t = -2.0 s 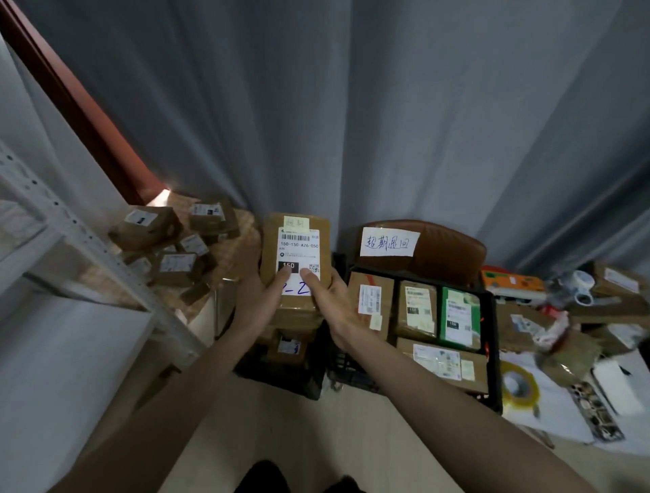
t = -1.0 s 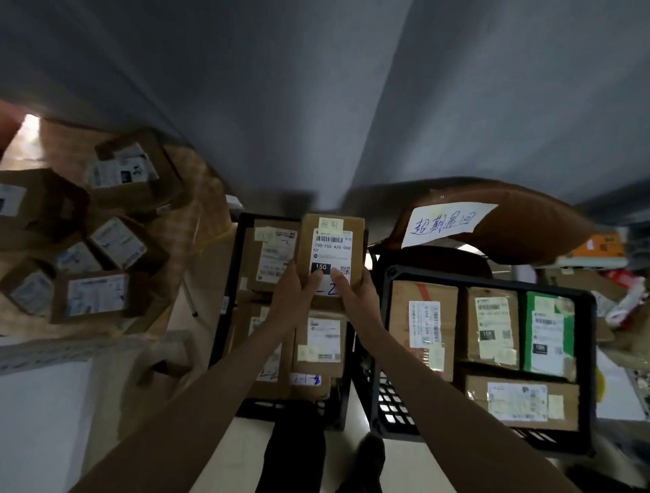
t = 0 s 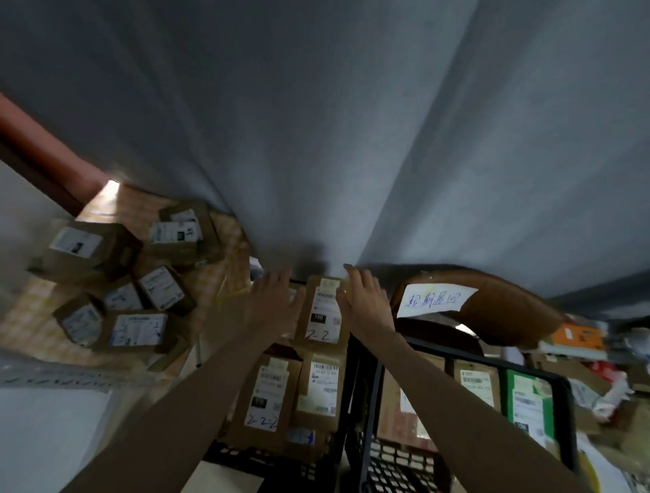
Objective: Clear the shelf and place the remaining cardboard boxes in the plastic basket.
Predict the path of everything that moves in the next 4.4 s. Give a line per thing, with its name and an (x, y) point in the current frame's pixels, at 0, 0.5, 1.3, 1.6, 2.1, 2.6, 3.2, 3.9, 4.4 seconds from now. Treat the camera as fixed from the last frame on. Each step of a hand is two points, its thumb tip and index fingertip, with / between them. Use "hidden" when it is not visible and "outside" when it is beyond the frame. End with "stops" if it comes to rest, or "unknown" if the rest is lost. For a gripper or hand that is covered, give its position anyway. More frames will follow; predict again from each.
left hand: (301, 285)/(287, 272) (211, 340)/(175, 305) unknown
right hand: (338, 286)/(345, 265) (270, 302)/(265, 253) unknown

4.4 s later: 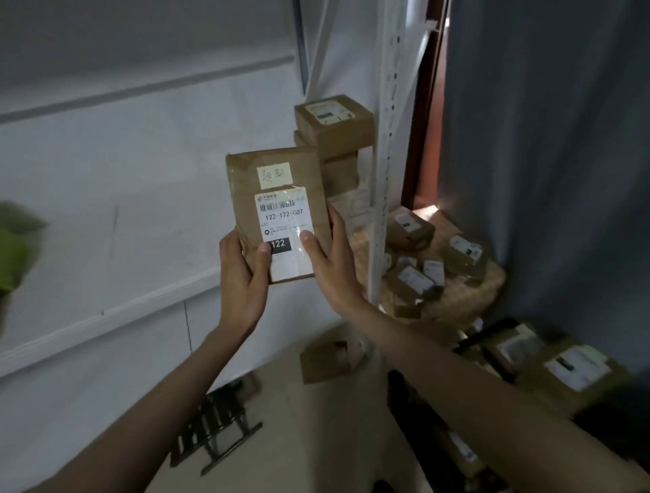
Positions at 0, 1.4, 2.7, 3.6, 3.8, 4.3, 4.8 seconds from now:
brown cardboard box labeled 122 with sticky note: (280, 215) (525, 435) (506, 428) stops
brown cardboard box marked 2-1-3: (334, 124) (334, 124) (334, 124) (334, 124) (334, 124) (335, 121) (332, 96)
left hand: (263, 243)/(255, 228) (512, 429)/(506, 404) (495, 339)/(483, 323) (315, 169)/(301, 144) (314, 146)/(299, 125) (314, 109)/(308, 133) (313, 107)/(315, 104)
right hand: (304, 229)/(322, 198) (532, 451)/(549, 452) (534, 376)/(550, 366) (361, 165)/(370, 147) (356, 139)/(360, 124) (352, 107)/(359, 101) (353, 104)/(357, 94)

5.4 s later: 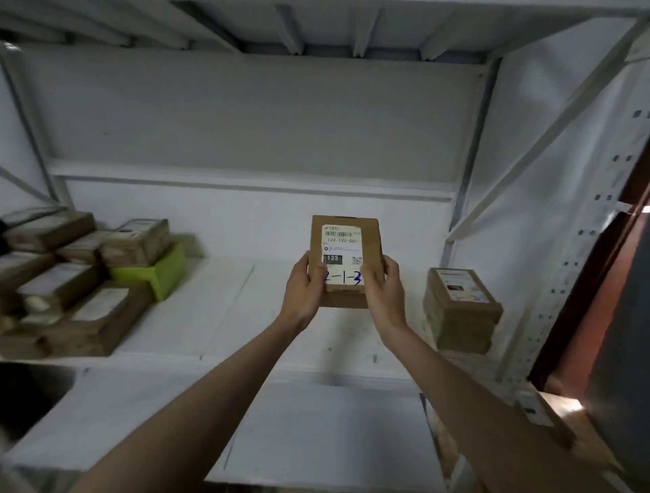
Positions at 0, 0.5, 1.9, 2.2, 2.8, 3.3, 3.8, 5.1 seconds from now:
brown cardboard box marked 2-1-3: (345, 260) (154, 292) (56, 211) (64, 218) (54, 214) stops
left hand: (320, 263)/(327, 253) (107, 292)/(121, 287) (6, 197)/(11, 198) (10, 199)/(13, 205) (91, 199)/(102, 186) (216, 252)/(230, 238) (348, 303)/(354, 284) (443, 290)/(440, 296)
right hand: (365, 266)/(374, 255) (163, 294)/(172, 281) (42, 203)/(59, 204) (45, 207)/(67, 212) (109, 210)/(129, 202) (232, 266)/(260, 255) (385, 328)/(415, 319) (468, 292)/(467, 295)

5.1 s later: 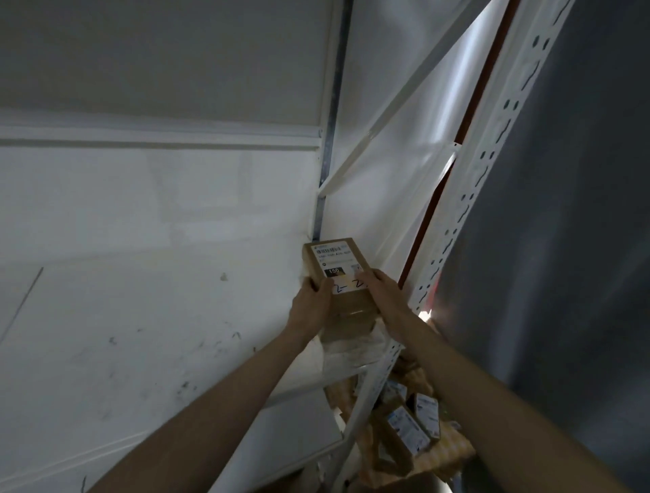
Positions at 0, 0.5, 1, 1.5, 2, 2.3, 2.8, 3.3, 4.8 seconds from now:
brown cardboard box marked 2-2-3: (339, 281) (341, 265) (260, 268) (47, 342) outside outside outside outside hidden
left hand: (328, 277)/(325, 280) (332, 270)/(338, 263) (229, 300)/(245, 272) outside outside outside outside outside outside/(193, 437)
right hand: (356, 273)/(354, 273) (381, 268)/(368, 259) (302, 287)/(289, 266) (75, 354)/(59, 332) outside outside outside outside outside/(318, 468)

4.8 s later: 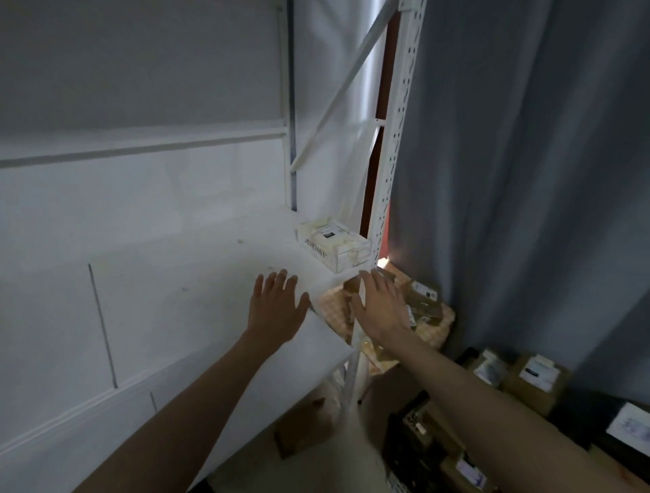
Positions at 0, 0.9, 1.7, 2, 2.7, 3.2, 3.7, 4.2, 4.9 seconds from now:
white box labeled 032: (332, 244) (327, 246) (314, 261) (315, 264) (381, 305) (479, 397) outside outside outside
left hand: (305, 293)/(293, 280) (336, 240)/(315, 241) (320, 252)/(317, 250) (332, 263)/(323, 254) (401, 317)/(390, 303) (494, 415)/(485, 387) outside/(617, 481) outside outside/(600, 470)
right hand: (354, 293)/(362, 272) (348, 235)/(348, 226) (335, 256)/(336, 248) (340, 261)/(342, 250) (409, 316)/(419, 304) (509, 423)/(523, 405) outside outside outside

